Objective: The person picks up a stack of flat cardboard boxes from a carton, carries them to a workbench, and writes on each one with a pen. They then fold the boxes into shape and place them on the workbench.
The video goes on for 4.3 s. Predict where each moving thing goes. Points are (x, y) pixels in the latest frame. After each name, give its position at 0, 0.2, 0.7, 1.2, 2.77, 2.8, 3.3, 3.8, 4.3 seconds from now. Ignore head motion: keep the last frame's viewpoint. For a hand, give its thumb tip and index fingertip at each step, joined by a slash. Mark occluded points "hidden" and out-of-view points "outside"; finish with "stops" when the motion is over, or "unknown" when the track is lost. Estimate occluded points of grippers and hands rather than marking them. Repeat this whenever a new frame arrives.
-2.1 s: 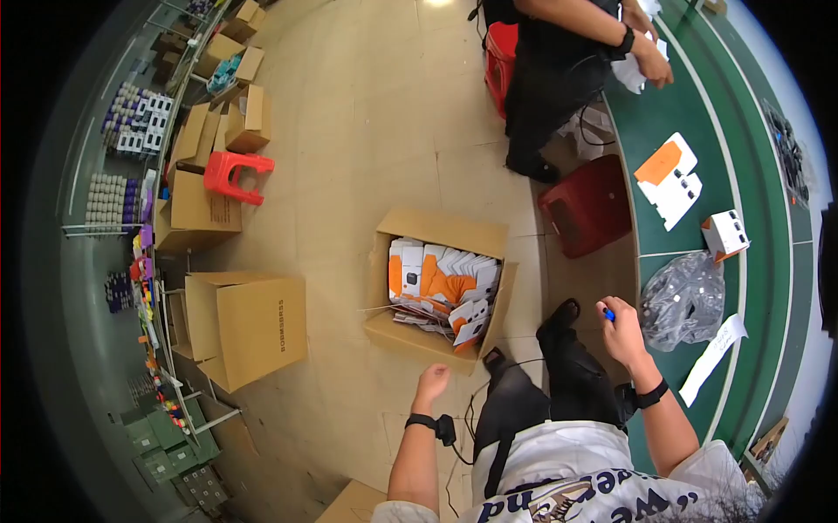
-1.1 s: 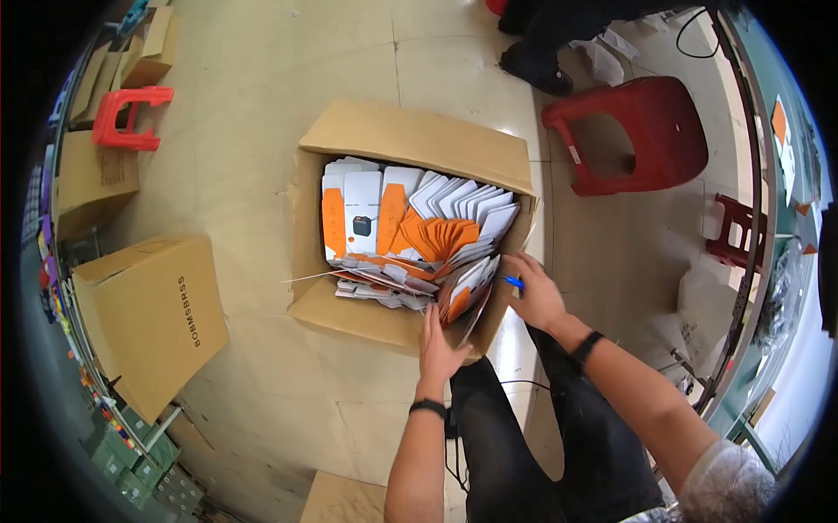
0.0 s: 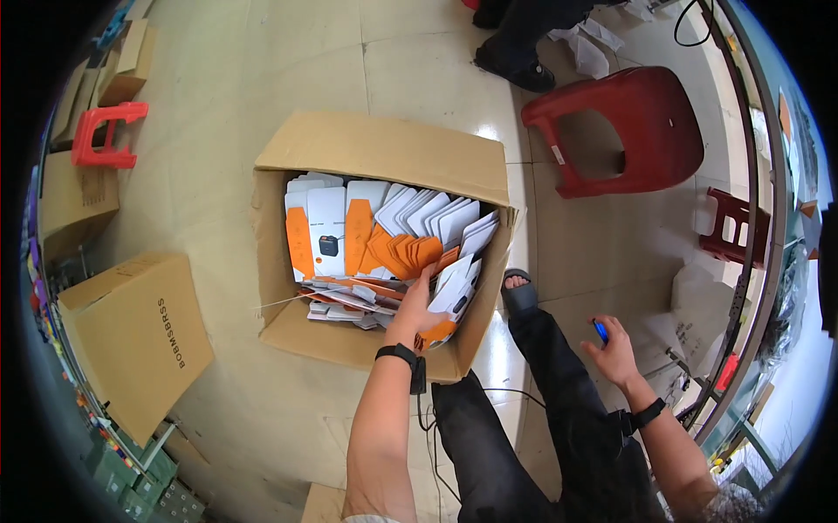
blue pen: (600, 331) (599, 336) (577, 342) (566, 345) (429, 296) (431, 294) (452, 292) (704, 302) (745, 485)
loose stack of flat orange and white boxes: (452, 294) (451, 297) (454, 290) (452, 291) (343, 438) (347, 438) (363, 449) (344, 421) (590, 507)
thick stack of flat orange and white boxes: hidden hidden hidden hidden (430, 315) (432, 314) (432, 326) (521, 298) (754, 417)
left hand: (448, 315)/(434, 267) (448, 310)/(439, 273) (452, 301)/(442, 268) (446, 295)/(440, 270) (331, 473)/(310, 462) (337, 476)/(313, 465) (360, 482)/(341, 472) (335, 464)/(316, 445) outside
right hand: (586, 346)/(594, 322) (585, 350)/(594, 328) (563, 355)/(571, 335) (553, 358)/(560, 338) (449, 296)/(449, 293) (449, 295)/(450, 294) (460, 306)/(461, 295) (639, 343)/(640, 296) (739, 489)/(747, 464)

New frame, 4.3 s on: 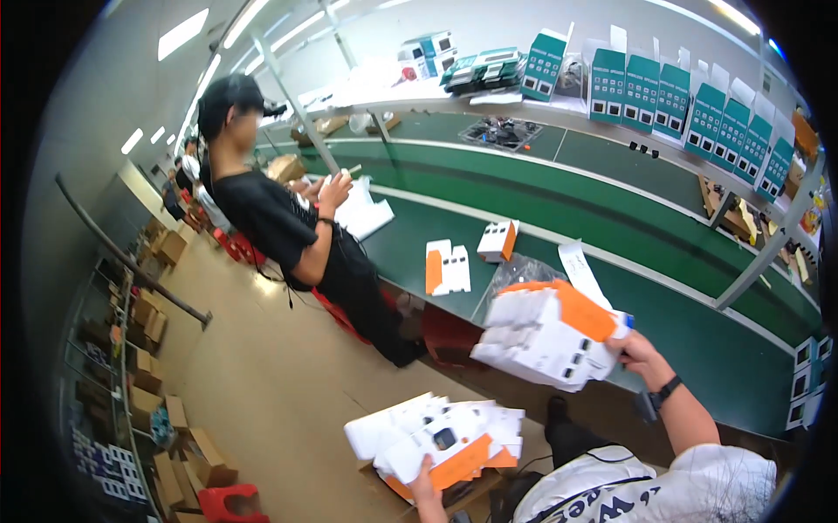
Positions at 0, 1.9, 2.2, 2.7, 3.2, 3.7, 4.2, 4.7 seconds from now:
blue pen: (628, 322) (698, 313) (694, 353) (678, 357) (678, 360) (685, 360) (698, 361) (722, 370)
loose stack of flat orange and white boxes: (439, 441) (604, 306) stops
thick stack of flat orange and white boxes: (550, 333) (652, 326) (654, 330) (653, 323) stops
flat orange and white box: hidden (643, 344) (643, 344) (643, 344) (643, 344) (647, 342) (662, 342) (696, 336)
left hand: (430, 455)/(408, 448) (639, 358)/(646, 340) (643, 364)/(646, 346) (646, 364)/(653, 344) (649, 361)/(656, 344) (648, 361)/(653, 331) (646, 359)/(645, 326) (652, 356)/(652, 332)
right hand: (604, 342)/(600, 327) (689, 297)/(681, 299) (682, 337)/(673, 342) (660, 345)/(668, 352) (660, 347)/(668, 353) (666, 347)/(680, 350) (674, 352)/(685, 353) (712, 355)/(710, 358)

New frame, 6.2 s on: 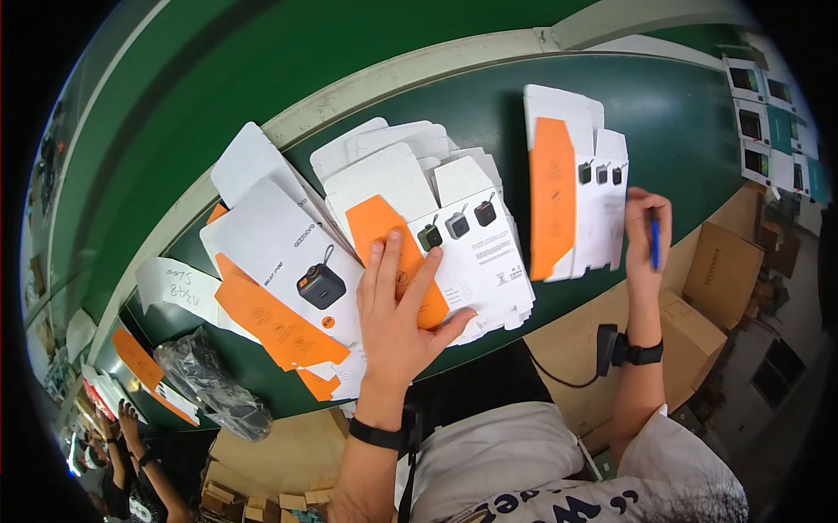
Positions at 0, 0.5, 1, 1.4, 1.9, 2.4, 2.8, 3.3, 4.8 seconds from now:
blue pen: (653, 241) (551, 299) (549, 305) (585, 269) (654, 247) (545, 310) (540, 312) (570, 277) (583, 299)
flat orange and white box: (576, 190) (597, 167) (597, 167) (597, 167) (597, 167) (597, 167) (597, 167) (597, 167) hidden
flat orange and white box: (436, 248) (436, 248) (436, 248) (434, 242) (537, 202) (579, 160) stops
flat orange and white box: hidden hidden hidden hidden (430, 247) (430, 247) (430, 247) (437, 249) (637, 127)
left hand: (464, 309)/(435, 252) (468, 300)/(451, 243) (469, 298)/(450, 246) (479, 319)/(404, 252) (457, 296)/(425, 250) (465, 301)/(431, 243) (464, 302)/(433, 243) (472, 315)/(407, 254) (474, 300)/(436, 242)
right hand: (628, 207)/(638, 209) (473, 285)/(501, 288) (487, 274)/(498, 279) (508, 240)/(543, 226) (603, 216)/(620, 214) (479, 301)/(503, 303) (479, 294)/(503, 298) (502, 251)/(542, 244) (514, 272)/(528, 257)

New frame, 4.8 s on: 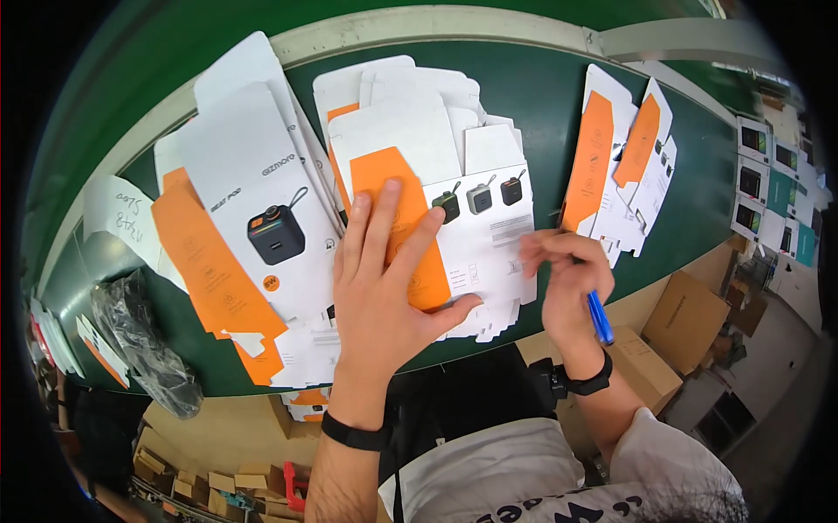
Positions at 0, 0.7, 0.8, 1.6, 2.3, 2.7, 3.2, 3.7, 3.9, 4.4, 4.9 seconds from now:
blue pen: (596, 311) (644, 257) (669, 251) (539, 301) (557, 275) (677, 292) (539, 284) (549, 288) (566, 276) (582, 269) (600, 297)
flat orange and white box: (439, 220) (584, 194) (620, 179) (620, 186) (620, 186) hidden hidden hidden hidden hidden hidden
flat orange and white box: hidden (438, 233) (438, 233) (438, 233) (428, 233) (605, 180) (628, 186) (628, 186) (628, 186) (628, 186) hidden
flat orange and white box: hidden hidden hidden hidden hidden (439, 224) (439, 224) (439, 224) (435, 223) (455, 228) (645, 197)
left hand: (466, 294)/(441, 215) (411, 280)/(392, 217) (422, 269)/(401, 212) (449, 276)/(420, 219) (417, 283)/(356, 228) (447, 285)/(437, 230) unknown
right hand: (523, 267)/(540, 254) (625, 227)/(647, 243) (670, 215)/(663, 219) (481, 272)/(508, 288) (490, 250)/(531, 239) (663, 232)/(664, 231) (479, 266)/(503, 274) (491, 259)/(510, 266) (521, 235)/(545, 233) (523, 243)/(559, 231) (563, 255)/(559, 258)

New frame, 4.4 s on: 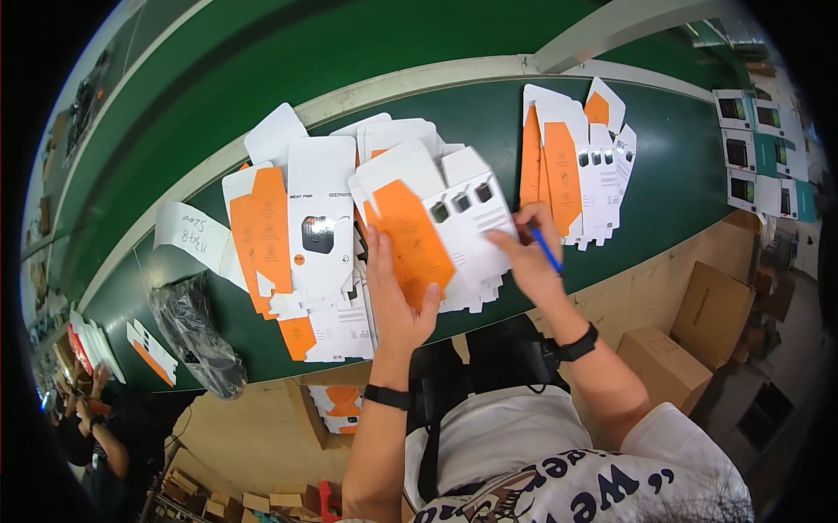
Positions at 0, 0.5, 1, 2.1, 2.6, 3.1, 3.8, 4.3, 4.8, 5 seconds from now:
blue pen: (545, 248) (559, 267) (510, 271) (639, 267) (516, 260) (529, 264) (654, 227) (513, 246) (507, 254) (514, 255)
flat orange and white box: (439, 229) (589, 180) (589, 180) hidden hidden hidden hidden hidden hidden hidden
flat orange and white box: hidden hidden hidden (429, 223) (429, 223) (429, 223) (581, 167) (608, 159) stops
left hand: (432, 279)/(387, 232) (456, 280)/(424, 230) (462, 277)/(426, 226) (462, 277)/(424, 224) (465, 263)/(418, 216) (465, 265)/(418, 215) (450, 261)/(413, 223) (431, 240)/(424, 213) (439, 238)/(427, 210) (439, 238)/(426, 211)
right hand: (493, 234)/(520, 221) (522, 237)/(521, 241) (456, 259)/(481, 261) (604, 214)/(603, 209) (461, 251)/(488, 255) (469, 245)/(488, 246) (633, 192)/(636, 195) (460, 238)/(476, 240) (455, 244)/(476, 248) (461, 246)/(476, 250)

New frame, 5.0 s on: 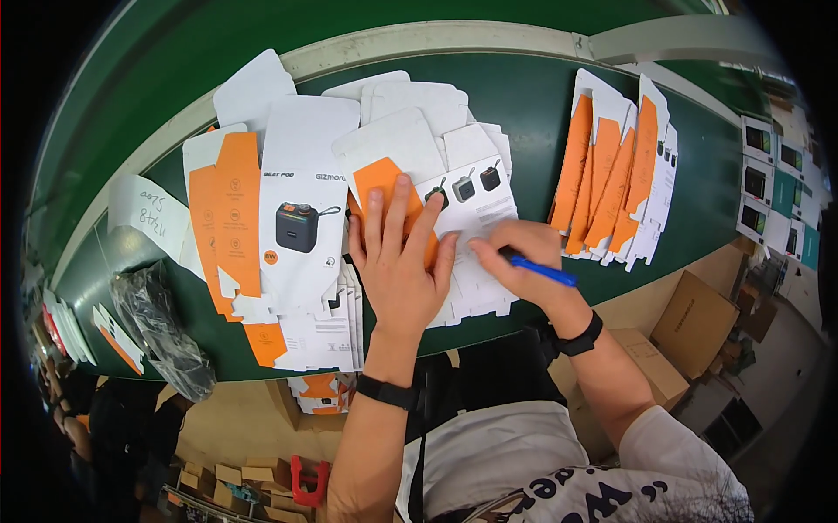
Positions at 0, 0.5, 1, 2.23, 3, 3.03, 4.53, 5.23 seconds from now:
blue pen: (538, 269) (593, 263) (634, 297) (583, 276) (555, 285) (548, 284) (530, 277) (543, 266)
flat orange and white box: (432, 214) (474, 202) (667, 172) (667, 172) hidden hidden hidden hidden
flat orange and white box: hidden hidden (438, 228) (470, 219) (660, 171) stops
left hand: (449, 237)/(438, 202) (439, 240)/(422, 200) (424, 228)/(425, 185) (420, 233)/(409, 190) (438, 224)/(421, 183) (442, 224)/(420, 182) (467, 228)/(433, 178) (446, 226)/(417, 171)
right hand: (475, 250)/(493, 258) (529, 223)/(561, 222) (593, 244)/(594, 241) (524, 237)/(557, 236) (499, 269)/(506, 258) (492, 265)/(503, 257) (472, 255)/(497, 265) (499, 234)/(530, 230)

